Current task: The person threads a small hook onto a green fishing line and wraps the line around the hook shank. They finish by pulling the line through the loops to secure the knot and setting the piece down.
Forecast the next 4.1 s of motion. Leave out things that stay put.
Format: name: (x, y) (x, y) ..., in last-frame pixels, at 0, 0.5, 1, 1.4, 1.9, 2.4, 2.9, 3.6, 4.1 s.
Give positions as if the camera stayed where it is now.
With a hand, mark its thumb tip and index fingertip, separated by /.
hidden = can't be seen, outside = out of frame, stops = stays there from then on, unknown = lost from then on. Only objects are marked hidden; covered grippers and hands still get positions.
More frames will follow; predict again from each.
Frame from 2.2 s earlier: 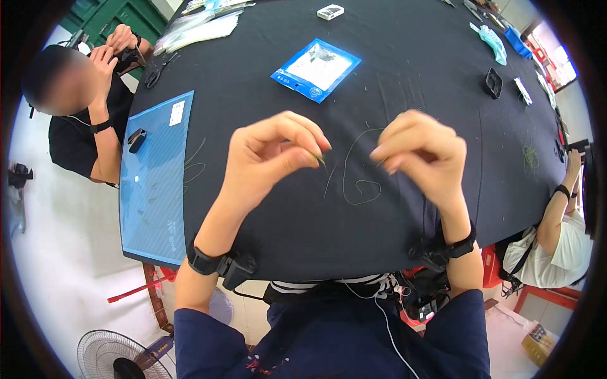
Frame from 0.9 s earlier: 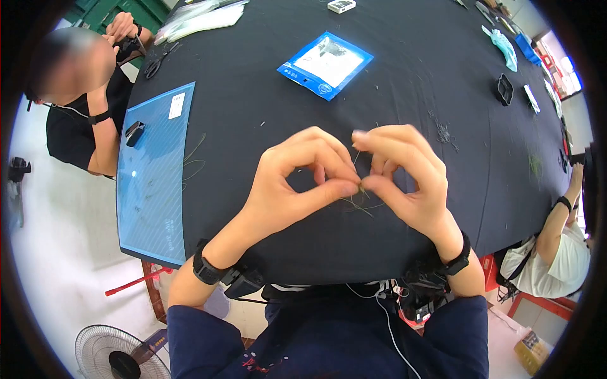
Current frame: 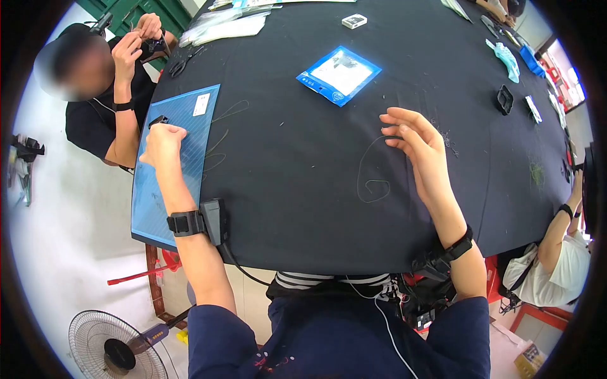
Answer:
long green fishing line: (366, 174) (366, 174) (372, 151) (366, 198) (374, 185) (378, 171) (353, 185) stops
left hand: (180, 131)/(178, 130) (297, 124)/(308, 99) (358, 195)/(365, 184) (353, 170)/(347, 177) (337, 140)/(346, 168) (362, 171)/(359, 199) (351, 162)/(350, 144) (351, 165)/(349, 159) (346, 164)/(340, 152)
right hand: (404, 128)/(392, 111) (432, 113)/(427, 100) (399, 130)/(403, 131) (362, 167)/(369, 169) (409, 157)/(400, 170) (410, 134)/(376, 127) (372, 158)/(377, 145) (368, 163)/(370, 153) (365, 174)/(368, 167)

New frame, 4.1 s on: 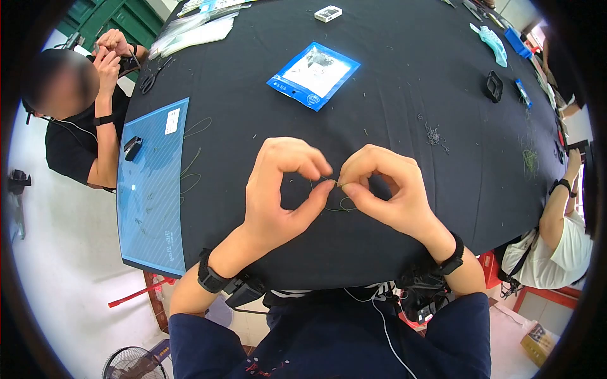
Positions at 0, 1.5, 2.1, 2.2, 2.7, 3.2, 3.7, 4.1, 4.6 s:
left hand: (325, 180)/(316, 172) (329, 192)/(316, 169) (333, 192)/(321, 171) (330, 191)/(319, 169) (328, 190)/(319, 166) (328, 193)/(317, 167) (328, 192)/(311, 162) stops

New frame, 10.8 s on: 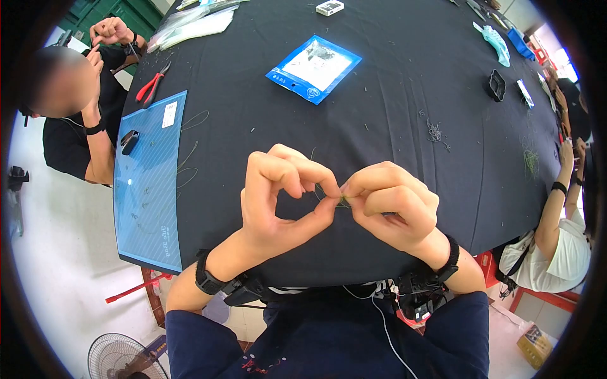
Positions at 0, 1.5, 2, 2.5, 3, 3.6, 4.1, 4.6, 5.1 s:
long green fishing line: (342, 201) (347, 192) hidden hidden hidden (416, 238) (356, 231) stops
left hand: (329, 193)/(301, 184) (117, 212)/(105, 94) unknown
right hand: (348, 200)/(364, 203) (418, 154)/(440, 159) unknown

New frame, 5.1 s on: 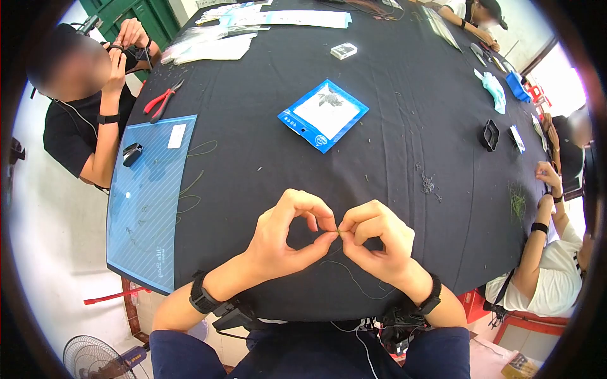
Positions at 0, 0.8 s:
left hand: (330, 233)/(323, 211) (335, 237)/(336, 216)

